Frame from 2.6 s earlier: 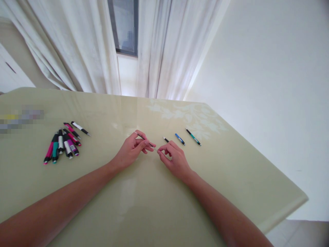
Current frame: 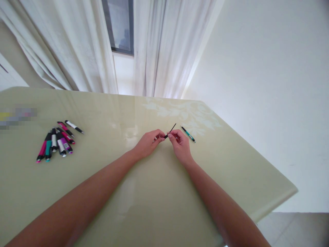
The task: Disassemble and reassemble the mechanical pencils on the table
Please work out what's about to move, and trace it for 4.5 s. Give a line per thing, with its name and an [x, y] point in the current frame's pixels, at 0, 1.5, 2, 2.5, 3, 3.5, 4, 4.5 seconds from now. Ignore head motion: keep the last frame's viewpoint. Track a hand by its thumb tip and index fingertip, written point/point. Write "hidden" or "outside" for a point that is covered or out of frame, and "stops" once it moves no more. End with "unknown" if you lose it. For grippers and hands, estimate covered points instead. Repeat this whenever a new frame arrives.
blue mechanical pencil: hidden [163, 138] [160, 141] [163, 138] [152, 144] stops
thin dark refill: [172, 128] [150, 138] [150, 140] [151, 138] hidden hidden hidden hidden
black pencil grip section: [165, 137] [140, 140] [141, 141] [140, 139] [141, 143] hidden hidden hidden
left hand: [165, 138]/[166, 138] [142, 141]/[144, 140] [143, 143]/[145, 141] [142, 141]/[144, 140] [144, 145]/[147, 143] [142, 145]/[147, 145] [143, 142]/[144, 143] [142, 142]/[143, 141]
right hand: [169, 134]/[168, 134] [164, 139]/[162, 138] [159, 143]/[159, 141] [164, 139]/[161, 137] [158, 146]/[154, 144] [155, 148]/[150, 146] [157, 146]/[152, 149] [157, 145]/[153, 147]

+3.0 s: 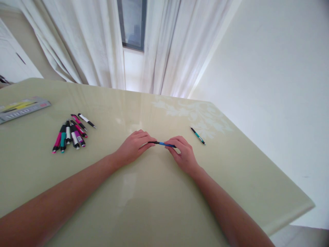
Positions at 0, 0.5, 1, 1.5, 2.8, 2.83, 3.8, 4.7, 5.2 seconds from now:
blue mechanical pencil: [163, 144] [163, 146] [161, 144] [162, 143] [164, 145] [164, 144] [168, 144] [192, 134] [195, 136]
white mechanical pencil: [87, 121] [87, 121] [87, 121] [87, 121] [87, 121] [87, 121] [87, 121] [91, 123] [155, 142]
left hand: [154, 144]/[156, 142] [153, 144]/[157, 144] [153, 141]/[153, 141] [153, 141]/[153, 140] [153, 140]/[153, 148] [153, 140]/[153, 148] [156, 143]/[154, 146] [93, 126]/[96, 125] [152, 129]/[152, 126]
right hand: [168, 146]/[164, 144] [165, 148]/[160, 146] [168, 146]/[162, 148] [167, 145]/[162, 147] [170, 144]/[165, 145] [170, 144]/[165, 145] [168, 145]/[171, 135] [193, 137]/[191, 135] [168, 145]/[164, 139]

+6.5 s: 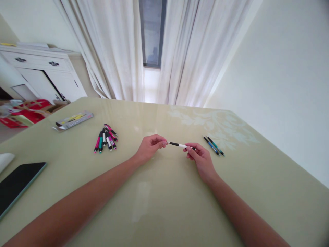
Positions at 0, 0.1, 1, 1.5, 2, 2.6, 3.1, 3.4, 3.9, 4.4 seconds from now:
white mechanical pencil: [180, 145] [180, 145] [176, 150] [177, 151] [177, 153] [177, 152] [177, 151] [177, 152] [184, 149] [186, 149]
left hand: [167, 142]/[166, 142] [168, 145]/[167, 143] [169, 146]/[167, 153] [171, 148]/[167, 154] [171, 151]/[168, 156] [171, 150]/[169, 155] [170, 150]/[170, 155] [170, 150]/[168, 155] [169, 148]/[170, 150] [172, 149]/[168, 150]
right hand: [187, 147]/[185, 146] [187, 147]/[185, 145] [180, 153]/[178, 150] [181, 153]/[179, 151] [180, 154]/[177, 151] [180, 154]/[177, 151] [180, 153]/[177, 150] [181, 153]/[177, 150] [183, 150]/[181, 148] [184, 151]/[184, 149]

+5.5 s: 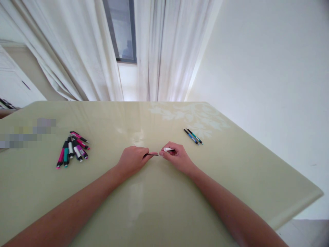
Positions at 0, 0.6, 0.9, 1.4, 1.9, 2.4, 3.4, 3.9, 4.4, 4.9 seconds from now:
white mechanical pencil: [169, 149] [182, 139] [184, 138] [181, 140] [166, 148] [165, 149] [159, 154] [159, 153] [157, 149] [156, 148]
thin dark refill: [153, 155] [163, 137] [166, 135] [159, 140] hidden hidden hidden hidden hidden hidden
left hand: [155, 153]/[144, 160] [142, 137]/[143, 137] [143, 140]/[145, 135] [148, 143]/[150, 141] [150, 146]/[153, 145] [152, 151]/[156, 150] [155, 156]/[156, 155] [156, 154]/[156, 154] [155, 150]/[154, 149] [154, 150]/[153, 150]
right hand: [160, 152]/[161, 154] [173, 137]/[173, 141] [175, 136]/[175, 139] [171, 139]/[171, 142] [162, 146]/[159, 147] [160, 150]/[158, 151] [158, 155]/[157, 155] [161, 155]/[159, 154] [162, 151]/[162, 148] [163, 149]/[164, 151]

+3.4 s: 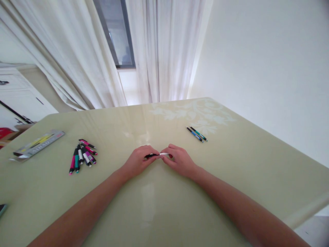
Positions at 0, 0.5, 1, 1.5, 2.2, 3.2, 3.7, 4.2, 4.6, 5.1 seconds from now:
white mechanical pencil: [162, 154] [163, 153] [160, 149] [159, 149] [161, 150] [158, 149] [158, 150] [159, 149] [161, 146] [162, 145]
left hand: [158, 156]/[160, 155] [160, 155]/[160, 155] [158, 151]/[157, 150] [157, 151]/[156, 151] [156, 150]/[156, 151] [153, 147]/[157, 150] [156, 151]/[155, 149] [157, 152]/[156, 150] [153, 147]/[154, 145] [153, 147]/[151, 144]
right hand: [162, 155]/[161, 155] [165, 156]/[163, 154] [165, 151]/[165, 149] [166, 149]/[167, 151] [164, 150]/[163, 149] [166, 149]/[165, 148] [167, 146]/[168, 153] [166, 148]/[168, 152] [169, 143]/[170, 150] [171, 141]/[172, 149]

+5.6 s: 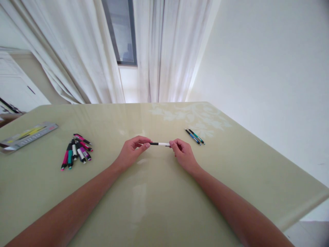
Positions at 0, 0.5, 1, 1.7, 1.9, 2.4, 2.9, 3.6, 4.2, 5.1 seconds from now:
white mechanical pencil: [161, 144] [162, 142] [161, 145] [161, 145] [161, 145] [163, 146] [199, 125] [190, 134] [187, 135] [188, 137]
pink mechanical pencil: [83, 139] [83, 139] [83, 139] [83, 139] [83, 139] [83, 139] [83, 139] [83, 139] [86, 140] [160, 146]
left hand: [148, 142]/[150, 141] [131, 129]/[147, 134] [151, 145]/[149, 142] [150, 144]/[150, 147] [151, 145]/[151, 144] [154, 150]/[153, 148] [145, 138]/[146, 136] [80, 139]/[86, 135] [89, 139]/[92, 138] [152, 147]/[151, 143]
right hand: [170, 142]/[170, 149] [172, 140]/[171, 148] [170, 142]/[170, 150] [170, 142]/[170, 149] [171, 141]/[171, 148] [166, 147]/[167, 144] [199, 128]/[201, 127] [190, 136]/[190, 131] [191, 137]/[190, 133] [167, 146]/[165, 150]

